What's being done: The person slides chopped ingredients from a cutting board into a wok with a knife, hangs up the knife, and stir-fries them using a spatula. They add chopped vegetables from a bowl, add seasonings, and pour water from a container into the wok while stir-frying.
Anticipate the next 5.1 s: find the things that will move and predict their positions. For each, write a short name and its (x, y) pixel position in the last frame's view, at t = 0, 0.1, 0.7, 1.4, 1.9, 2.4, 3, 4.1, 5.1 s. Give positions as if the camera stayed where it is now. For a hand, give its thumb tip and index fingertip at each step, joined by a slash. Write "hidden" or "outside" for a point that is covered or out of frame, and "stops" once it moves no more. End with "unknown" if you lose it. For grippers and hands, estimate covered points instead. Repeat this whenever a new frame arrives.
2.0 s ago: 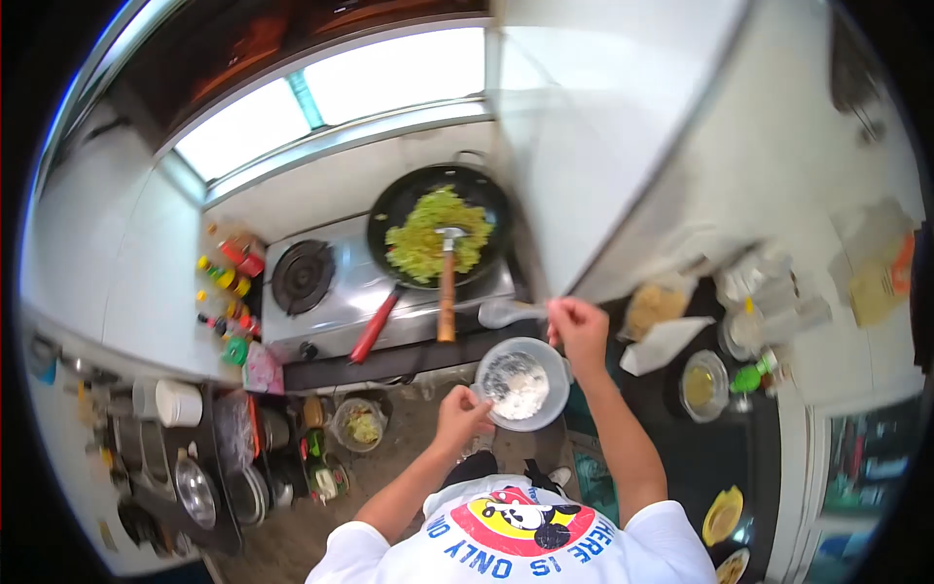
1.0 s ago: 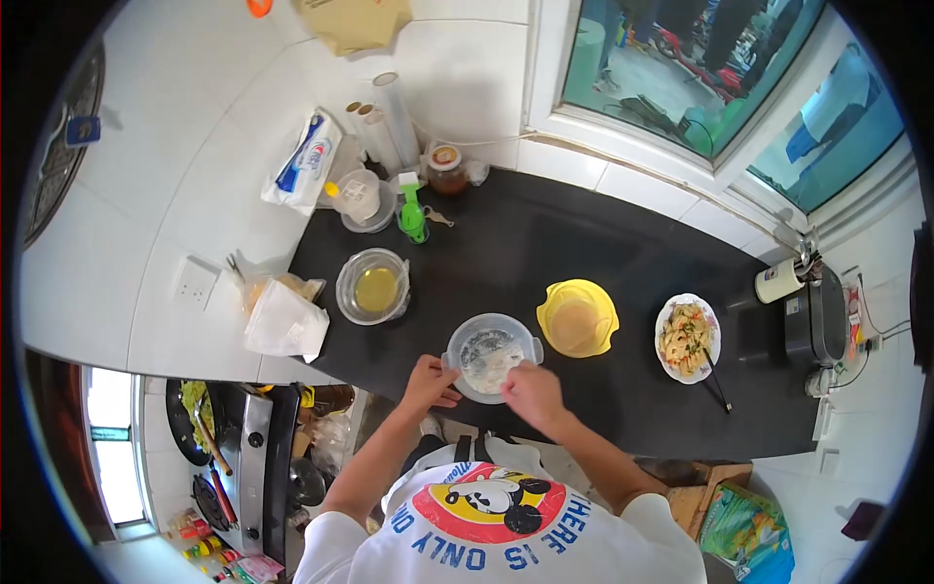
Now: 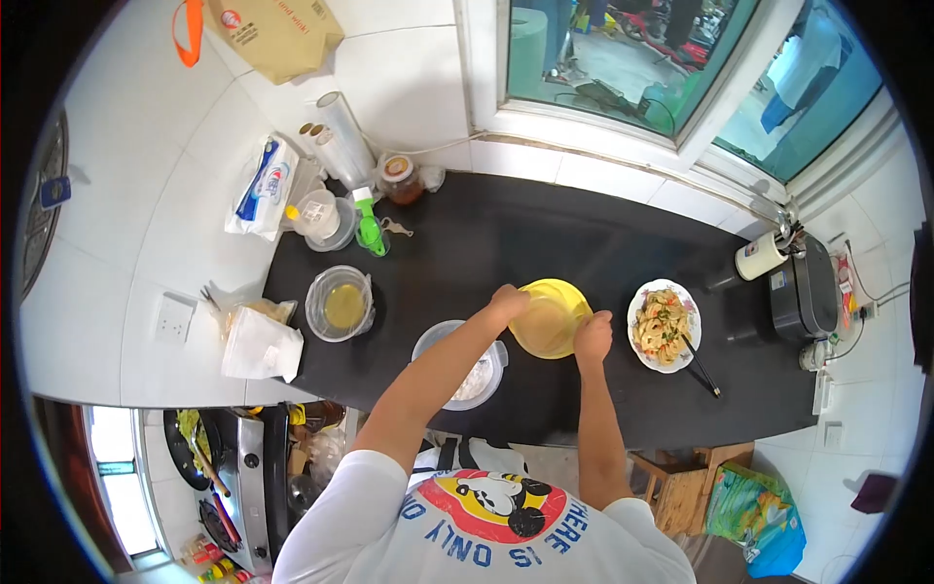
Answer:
clear plastic tub of white powder: (461, 368) (461, 368) (461, 368) (461, 368) (465, 383) (467, 382) (431, 383) (283, 283) (235, 299)
yellow plastic lid: (549, 318) (551, 318) (490, 340) (442, 370) (446, 372) (449, 370) (407, 375) (258, 270) (259, 277)
left hand: (529, 294)/(521, 302) (533, 293)/(524, 301) (447, 349)/(453, 346) (425, 393)/(410, 380) (408, 378)/(414, 367) (416, 386)/(415, 375) (375, 386)/(376, 379) (249, 418)/(253, 411) (254, 443)/(257, 437)
right hand: (587, 318)/(597, 319) (589, 315)/(598, 315) (538, 311)/(541, 307) (483, 340)/(484, 331) (484, 340)/(487, 331) (490, 340)/(493, 330) (466, 355)/(468, 367) (288, 259)/(298, 263) (258, 294)/(262, 294)

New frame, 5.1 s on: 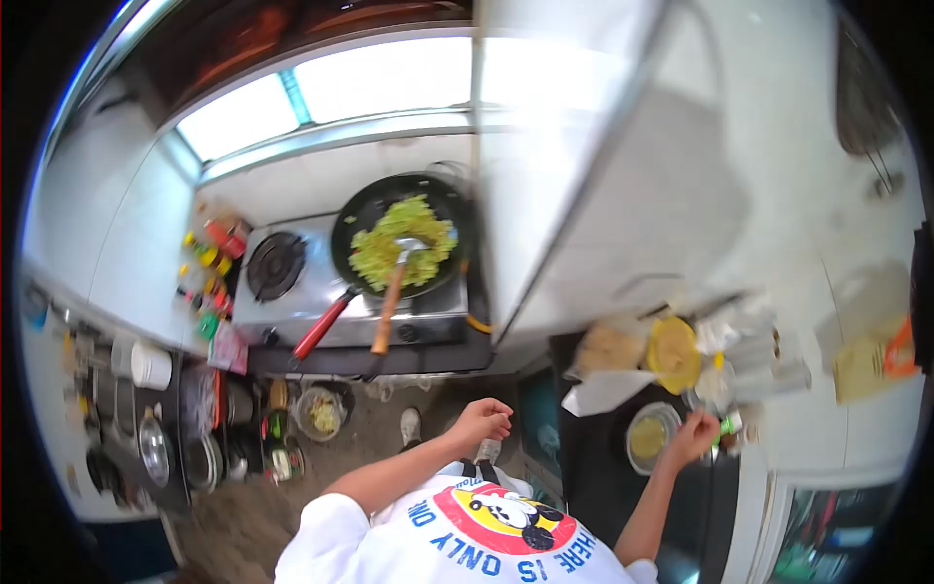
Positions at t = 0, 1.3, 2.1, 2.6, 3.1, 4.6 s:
metal spatula with wooden handle: (395, 288) (385, 236) (365, 224) (366, 243) (375, 221) (340, 215)
left hand: (506, 418)/(510, 414) (301, 337)/(307, 347) (299, 336)/(309, 337) stops
right hand: (692, 409)/(692, 414) (370, 272)/(365, 264) (363, 207)/(364, 213) (363, 197)/(367, 220) (375, 193)/(376, 201) (315, 200)/(322, 208)

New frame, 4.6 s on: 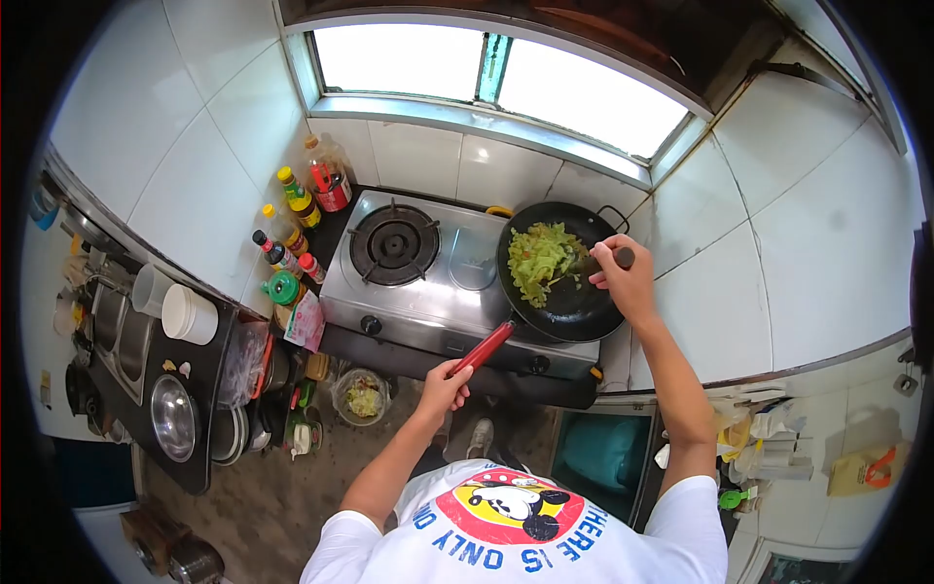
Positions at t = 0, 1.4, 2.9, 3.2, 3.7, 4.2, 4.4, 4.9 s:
metal spatula with wooden handle: (598, 264) (640, 290) (579, 305) (610, 285) (570, 310) (620, 297) (654, 311) (599, 251)
right hand: (600, 247)/(598, 256) (659, 289)/(657, 292) (615, 347)/(615, 343) (602, 342)/(603, 335) (584, 380)/(581, 368) (624, 334)/(628, 329) (675, 279)/(669, 294) (634, 239)/(623, 247)

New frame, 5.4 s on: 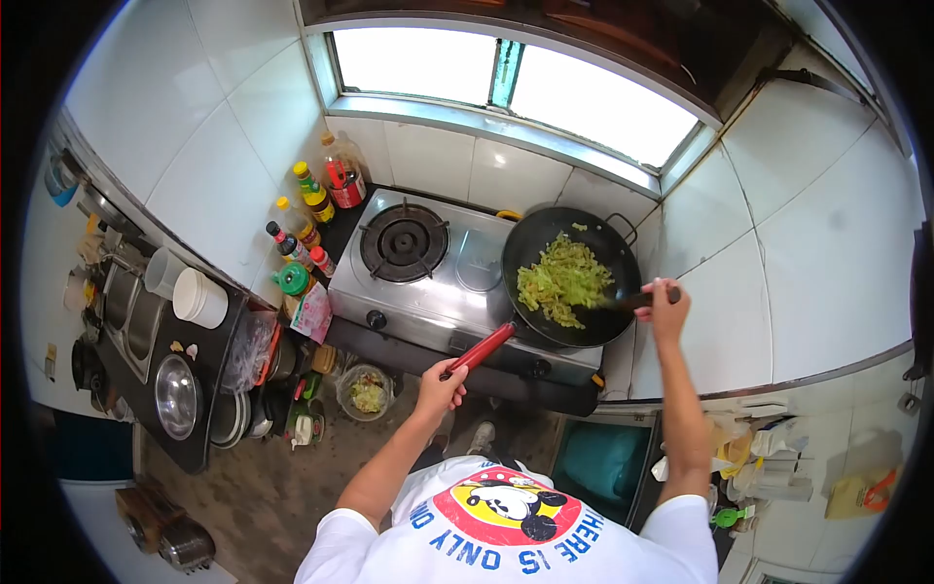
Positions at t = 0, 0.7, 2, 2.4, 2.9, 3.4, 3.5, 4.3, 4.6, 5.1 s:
metal spatula with wooden handle: (628, 302) (640, 295) (568, 322) (646, 307) (634, 310) (601, 285) (617, 282) (595, 303) (568, 317) (574, 324)
left hand: (465, 367)/(465, 363) (459, 372)/(457, 372) (459, 372)/(457, 375) (460, 372)/(458, 375) (459, 372)/(459, 376) (459, 373)/(458, 375) (459, 373)/(458, 375) (413, 357)/(416, 362) (308, 327)/(304, 323) (311, 252)/(311, 246)
right hand: (654, 278)/(647, 286) (655, 317)/(653, 316) (564, 388)/(565, 385) (658, 280)/(659, 295) (666, 288)/(658, 297) (622, 301)/(621, 303) (626, 300)/(626, 300) (594, 369)/(588, 361) (558, 394)/(554, 385) (555, 396)/(547, 384)

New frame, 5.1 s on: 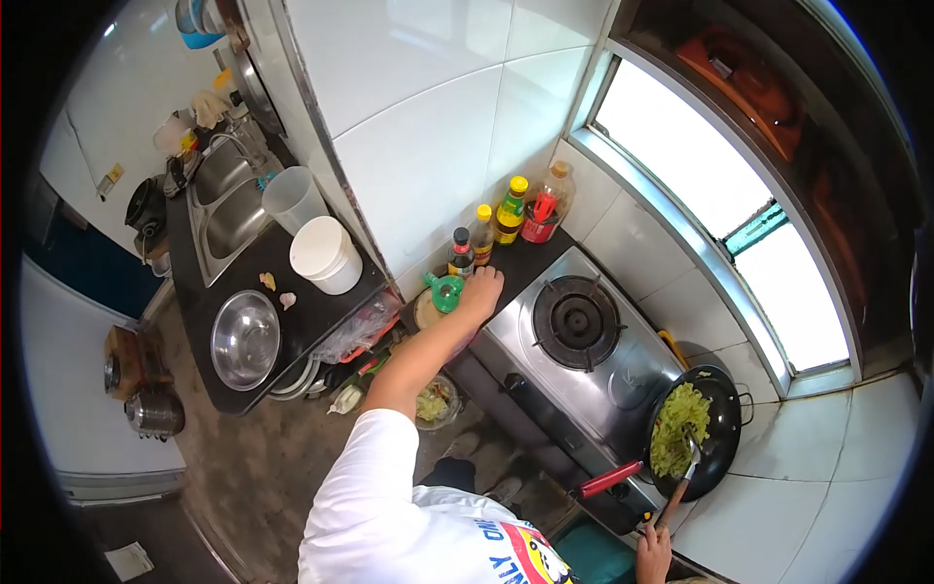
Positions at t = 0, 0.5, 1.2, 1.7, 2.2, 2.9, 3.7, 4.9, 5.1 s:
metal spatula with wooden handle: (682, 485) (684, 476) (675, 489) (675, 489) (675, 489) (680, 487) (704, 525) (699, 505) (699, 502)
pink seasoning packet: hidden hidden (457, 345) (457, 345) (457, 343) (501, 333) (725, 452) (715, 459) (707, 455)
left hand: (492, 287)/(494, 280) (493, 286)/(494, 282) (442, 286)/(436, 278) (408, 318)/(402, 308) (451, 372)/(438, 348) (475, 354)/(482, 357) (711, 454)/(711, 447) (703, 452)/(696, 450) (695, 447)/(688, 445)
right hand: (645, 542)/(645, 531) (649, 537)/(647, 522) (678, 550)/(682, 542) (679, 541)/(681, 544) (659, 545)/(687, 533) (650, 543)/(649, 534) (691, 566)/(696, 565) (700, 561)/(705, 556) (700, 559)/(705, 554)

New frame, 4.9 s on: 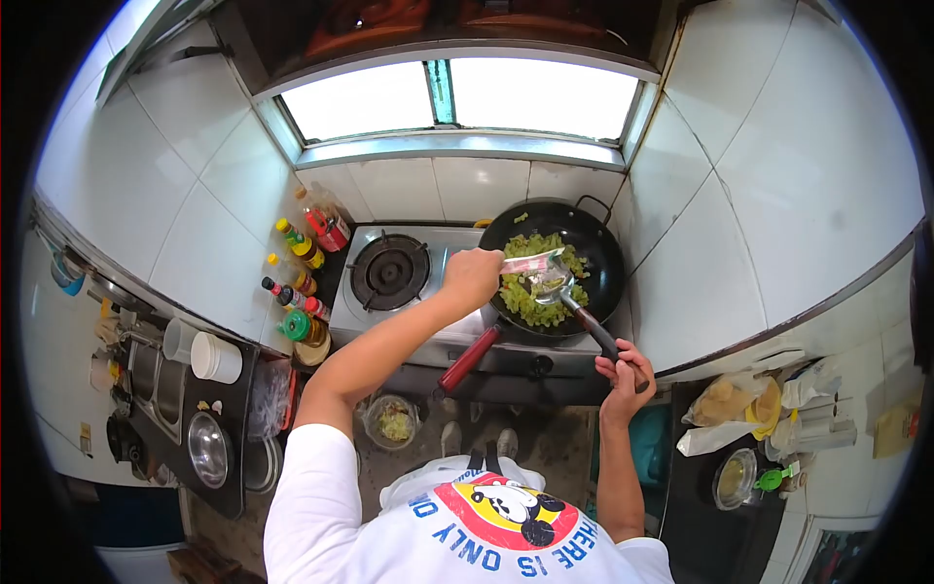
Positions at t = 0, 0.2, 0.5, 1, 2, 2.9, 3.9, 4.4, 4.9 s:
metal spatula with wooden handle: (582, 315) (580, 314) (579, 313) (580, 311) (548, 266) (548, 273) (579, 261) (575, 278) (569, 295)
pink seasoning packet: (530, 264) (525, 269) (519, 266) (495, 254) (309, 334) (325, 338) stops
left hand: (496, 269)/(492, 273) (493, 272)/(488, 276) (491, 268)/(485, 273) (468, 262)/(465, 270) (316, 354)/(316, 349) (338, 394)/(333, 382) (368, 440)/(368, 436) (382, 462)/(381, 458) (363, 478)/(361, 473)
right hand: (622, 364)/(622, 355) (622, 362)/(622, 353) (623, 362)/(623, 354) (623, 355)/(623, 347) (537, 238)/(535, 243) (531, 285)/(529, 280) (599, 246)/(593, 251) (582, 305)/(581, 305) (568, 367)/(566, 359)

